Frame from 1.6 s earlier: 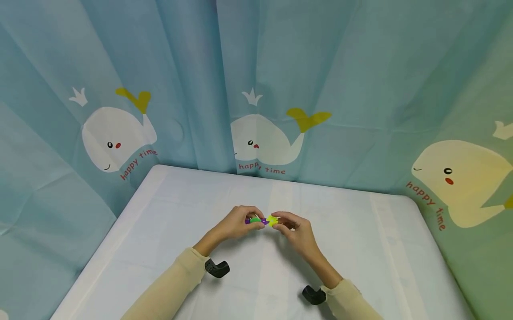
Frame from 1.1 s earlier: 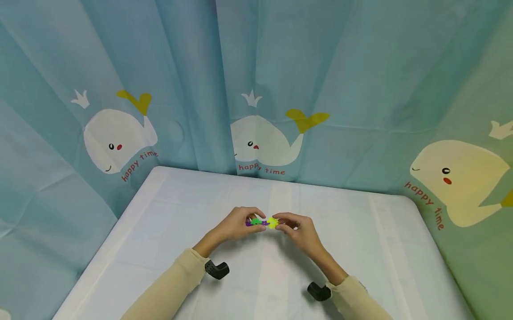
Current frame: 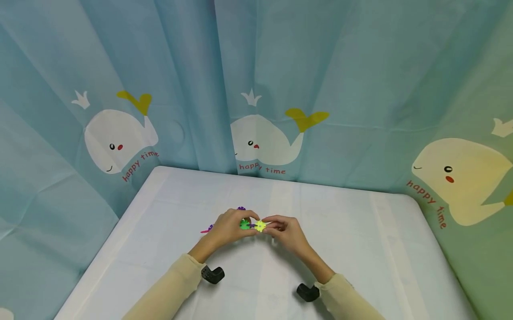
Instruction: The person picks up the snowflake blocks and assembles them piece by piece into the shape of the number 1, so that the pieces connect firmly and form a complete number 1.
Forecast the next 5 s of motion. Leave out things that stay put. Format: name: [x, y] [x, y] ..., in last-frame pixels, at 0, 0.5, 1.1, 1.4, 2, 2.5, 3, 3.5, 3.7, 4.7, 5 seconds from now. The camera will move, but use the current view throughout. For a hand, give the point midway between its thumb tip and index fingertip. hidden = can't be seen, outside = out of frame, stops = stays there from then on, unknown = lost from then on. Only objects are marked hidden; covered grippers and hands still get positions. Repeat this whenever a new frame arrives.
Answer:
multicolored snowflake block chain: [244, 225] [234, 226] [214, 225] [213, 224] [214, 224] [214, 224] [221, 222] [228, 220] [231, 220] [242, 217] [243, 216]
purple snowflake block: [241, 209] [241, 209] [241, 209] [241, 209] [241, 210] [242, 211] [249, 211] [263, 210] [268, 212] stops
left hand: [269, 227] [258, 228] [239, 225] [238, 224] [239, 224] [239, 224] [245, 223] [252, 221] [256, 221] [267, 218] [269, 218]
right hand: [273, 226] [274, 219] [259, 211] [251, 210] [251, 212] [250, 211] [258, 210] [274, 211] [278, 212] [282, 216] [281, 216]

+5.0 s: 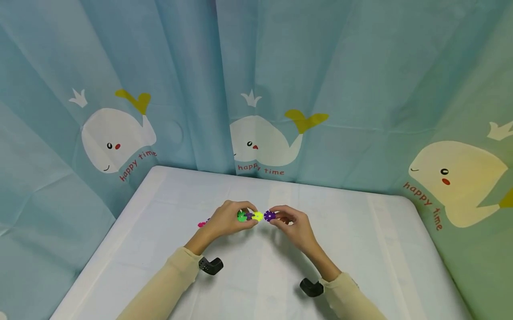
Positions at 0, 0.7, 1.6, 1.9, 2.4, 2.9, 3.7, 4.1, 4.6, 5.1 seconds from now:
multicolored snowflake block chain: [242, 217] [243, 217] [244, 219] [244, 218] [247, 218] [250, 217] [258, 234] [264, 236] [267, 236] [269, 238]
purple snowflake block: [269, 216] [267, 217] [267, 218] [266, 218] [269, 217] [273, 211] [277, 208] stops
left hand: [267, 219] [268, 219] [269, 221] [270, 222] [273, 219] [276, 215] [278, 220] [277, 224] [278, 227] [279, 228]
right hand: [280, 216] [277, 217] [276, 219] [277, 219] [280, 217] [283, 212] [288, 206] stops

